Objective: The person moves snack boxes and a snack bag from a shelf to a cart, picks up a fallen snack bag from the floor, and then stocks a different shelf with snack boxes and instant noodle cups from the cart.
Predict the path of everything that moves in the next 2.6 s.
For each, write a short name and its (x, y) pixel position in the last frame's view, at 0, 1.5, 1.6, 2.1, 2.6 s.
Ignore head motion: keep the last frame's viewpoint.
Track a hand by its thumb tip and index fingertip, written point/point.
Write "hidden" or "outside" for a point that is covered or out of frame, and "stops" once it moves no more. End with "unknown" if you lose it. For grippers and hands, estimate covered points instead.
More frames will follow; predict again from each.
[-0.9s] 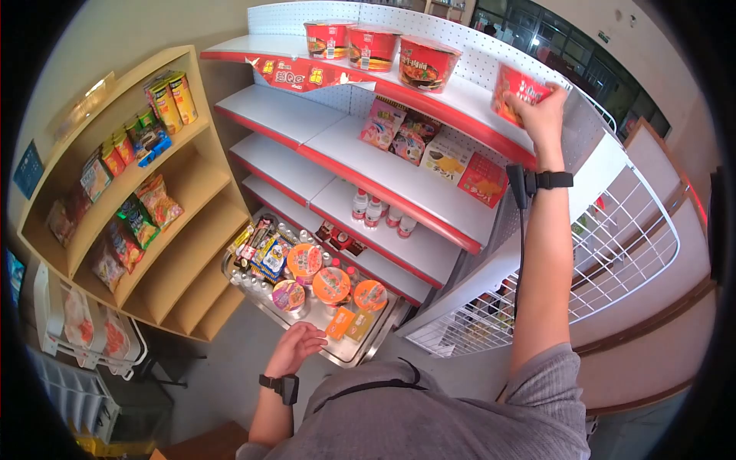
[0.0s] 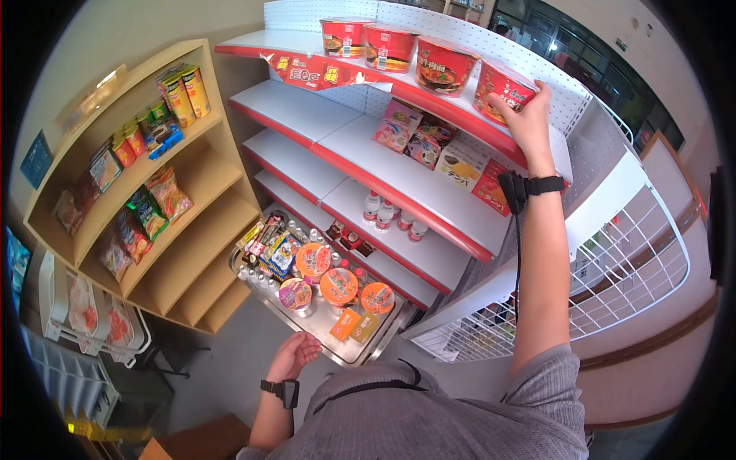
left hand: (302, 336)/(310, 338) (287, 356)/(296, 357) stops
right hand: (496, 95)/(537, 83) (361, 25)/(362, 26) (364, 25)/(365, 27) (370, 24)/(369, 26) (372, 26)/(370, 29)

